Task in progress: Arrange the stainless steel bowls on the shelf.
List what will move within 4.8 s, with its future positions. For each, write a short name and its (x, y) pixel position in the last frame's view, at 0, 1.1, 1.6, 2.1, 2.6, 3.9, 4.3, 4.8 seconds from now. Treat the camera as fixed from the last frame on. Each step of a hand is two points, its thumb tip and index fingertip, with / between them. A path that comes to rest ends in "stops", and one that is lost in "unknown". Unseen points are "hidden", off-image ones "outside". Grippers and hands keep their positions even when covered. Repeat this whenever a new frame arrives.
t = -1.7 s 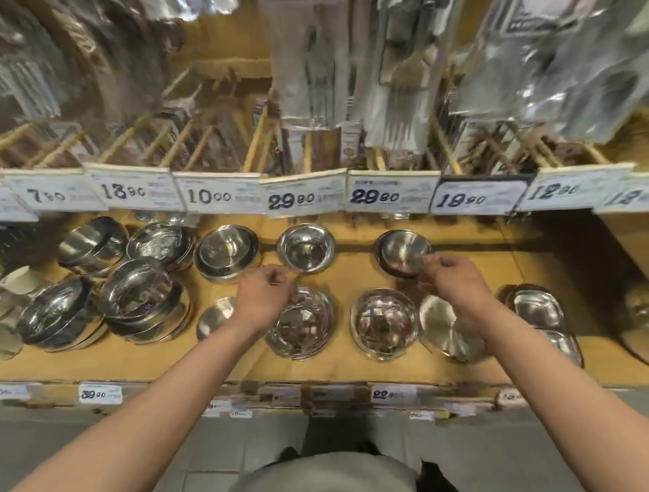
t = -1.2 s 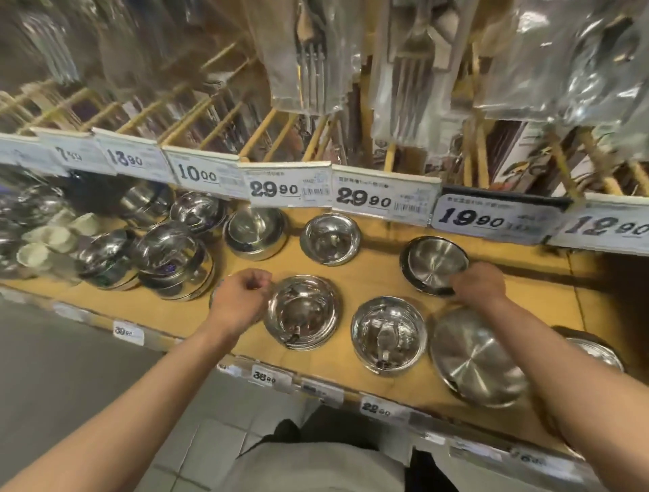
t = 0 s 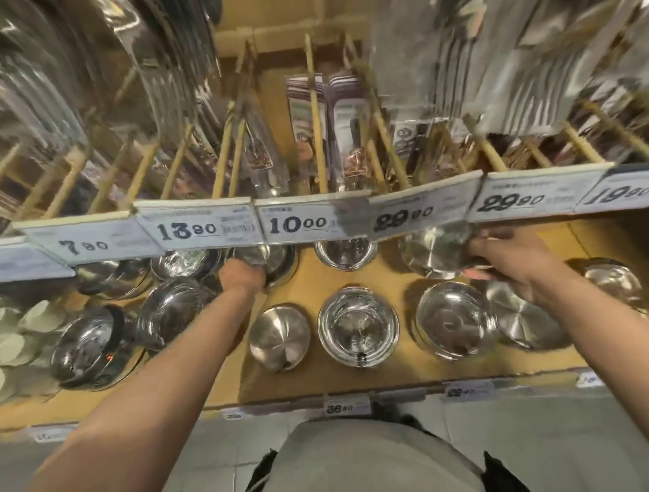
small brushed steel bowl: (436, 251) (321, 309) (281, 328) (273, 348) hidden hidden hidden hidden
small brushed steel bowl: (253, 257) (245, 269) (218, 307) (249, 324) (267, 324) stops
left hand: (259, 266)/(249, 276) (227, 292)/(213, 281) (199, 340)/(186, 323) (224, 339)/(214, 336) (249, 336)/(241, 337) (234, 336)/(246, 338) (239, 341)/(246, 341) (235, 345)/(243, 341)
right hand: (464, 252)/(462, 244) (341, 311)/(346, 301) (304, 329)/(305, 312) (294, 332)/(292, 328) (284, 314)/(287, 316) (295, 325)/(294, 328) (300, 320)/(294, 324) (295, 320)/(297, 332)

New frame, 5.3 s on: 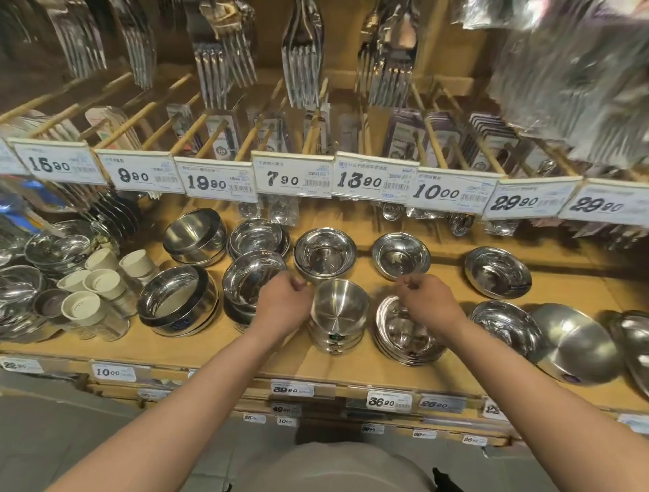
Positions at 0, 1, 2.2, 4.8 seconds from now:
large brushed steel bowl: (573, 343) (589, 335) (609, 352) (588, 347)
shiny wide-rimmed steel bowl: (498, 273) (498, 273) (498, 273) (459, 267)
left hand: (309, 283)/(307, 288) (408, 277)/(412, 279) (387, 350)/(389, 348) (306, 259)/(293, 257)
right hand: (394, 281)/(390, 290) (592, 322)/(580, 330) (603, 343)/(613, 342) (489, 278)/(488, 265)

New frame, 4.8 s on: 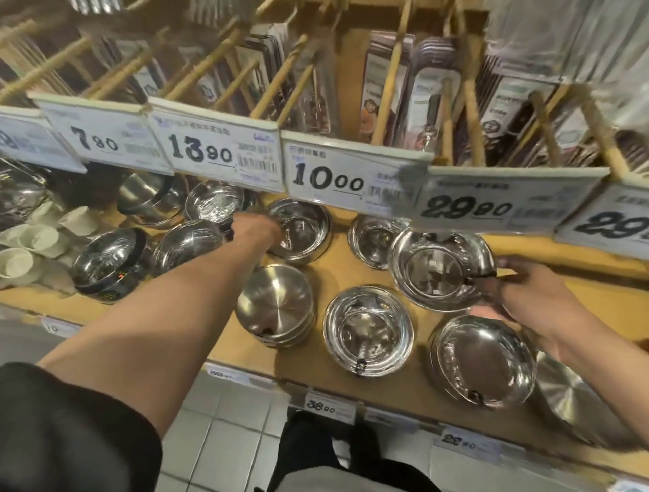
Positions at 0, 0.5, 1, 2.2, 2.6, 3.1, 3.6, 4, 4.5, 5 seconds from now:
shiny wide-rimmed steel bowl: (442, 266) (396, 289) (402, 290) (460, 281) (451, 288) (452, 296) (468, 333) (453, 325) (424, 316) (391, 294)
shiny wide-rimmed steel bowl: (297, 227) (297, 229) (297, 229) (372, 332) (370, 332) (371, 331) (367, 331) (365, 333) (357, 333) (364, 361)
left hand: (270, 231)/(258, 227) (271, 221)/(261, 216) (262, 215)/(249, 220) (344, 337)/(335, 333) (330, 331)/(336, 345) (345, 348)/(337, 344) (352, 353)/(341, 348) (350, 352)/(337, 351) (346, 353)/(333, 352) (362, 322)/(341, 317)
right hand: (475, 288)/(476, 271) (426, 307)/(430, 289) (439, 314)/(440, 288) (503, 321)/(508, 293) (494, 328)/(505, 302) (487, 343)/(497, 318) (495, 394)/(512, 370) (477, 386)/(489, 363) (444, 368)/(458, 344) (409, 338)/(417, 328)

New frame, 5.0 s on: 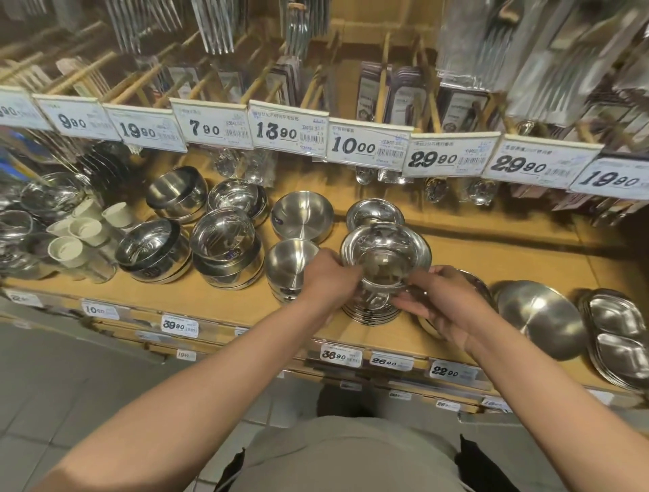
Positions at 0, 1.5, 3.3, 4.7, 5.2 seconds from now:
shiny wide-rimmed steel bowl: (385, 257) (373, 277) (372, 286) (372, 286) hidden
shiny wide-rimmed steel bowl: (374, 215) (374, 215) (376, 222) (394, 247) (378, 271)
left hand: (367, 267)/(351, 266) (335, 259)/(342, 252) (270, 270)/(266, 262) (365, 255)/(354, 249) (333, 275)/(337, 274)
right hand: (402, 275)/(407, 272) (403, 293)/(410, 287) (396, 233)/(396, 239) (425, 247)/(425, 242) (410, 276)/(408, 263)

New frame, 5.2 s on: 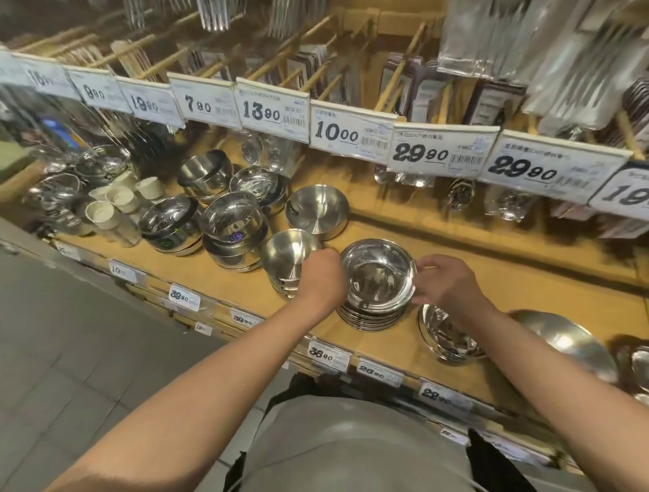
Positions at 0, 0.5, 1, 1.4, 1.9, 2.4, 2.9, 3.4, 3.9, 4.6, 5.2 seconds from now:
large brushed steel bowl: (317, 211) (317, 211) (317, 211) (317, 211) (317, 211) (317, 210) (318, 200) (300, 186) (275, 182) (279, 186) (381, 223)
polished deep steel bowl: (167, 217) (167, 217) (167, 217) (167, 217) (167, 217) (167, 217) (167, 217) (167, 217) (170, 217) (157, 207) (263, 193)
left hand: (326, 271)/(332, 271) (324, 277)/(326, 275) (330, 276)/(331, 272) (328, 276)/(331, 272) (282, 237)/(290, 234) (183, 228)/(189, 226) (184, 185)/(191, 182) (154, 198)/(155, 199) (158, 229)/(146, 229) (128, 203)/(126, 196) (230, 197)/(237, 171)
right hand: (409, 285)/(411, 272) (409, 284)/(409, 267) (404, 284)/(402, 266) (406, 286)/(405, 269) (389, 228)/(383, 228) (334, 225)/(335, 224) (337, 213)/(333, 214) (316, 194)/(311, 195) (288, 195)/(291, 202) (291, 207)/(295, 209) (396, 261)/(400, 255)

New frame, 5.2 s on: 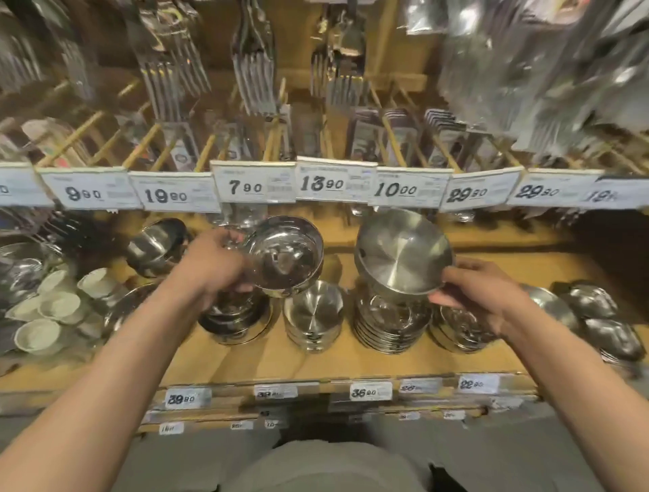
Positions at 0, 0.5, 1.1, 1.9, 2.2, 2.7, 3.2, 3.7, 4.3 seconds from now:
large brushed steel bowl: (404, 253) (611, 311) (570, 310) (546, 311) (553, 311) (538, 309) (536, 310) (536, 308) (578, 322)
polished deep steel bowl: (285, 255) (463, 287) (480, 298) (475, 301) (481, 298) (478, 304) (474, 305) (480, 308) (495, 293)
left hand: (256, 268)/(249, 239) (440, 296)/(435, 273) (461, 317)/(457, 296) (458, 316)/(451, 295) (465, 310)/(459, 292) (460, 315)/(456, 297) (456, 316)/(448, 298) (457, 317)/(458, 301) (476, 303)/(469, 286)
right hand: (433, 281)/(428, 275) (645, 341)/(642, 337) (608, 324)/(598, 313) (567, 339)/(576, 332) (592, 313)/(583, 302) (569, 304)/(559, 297) (574, 314)/(567, 298) (575, 316)/(570, 300) (548, 274)/(532, 265)

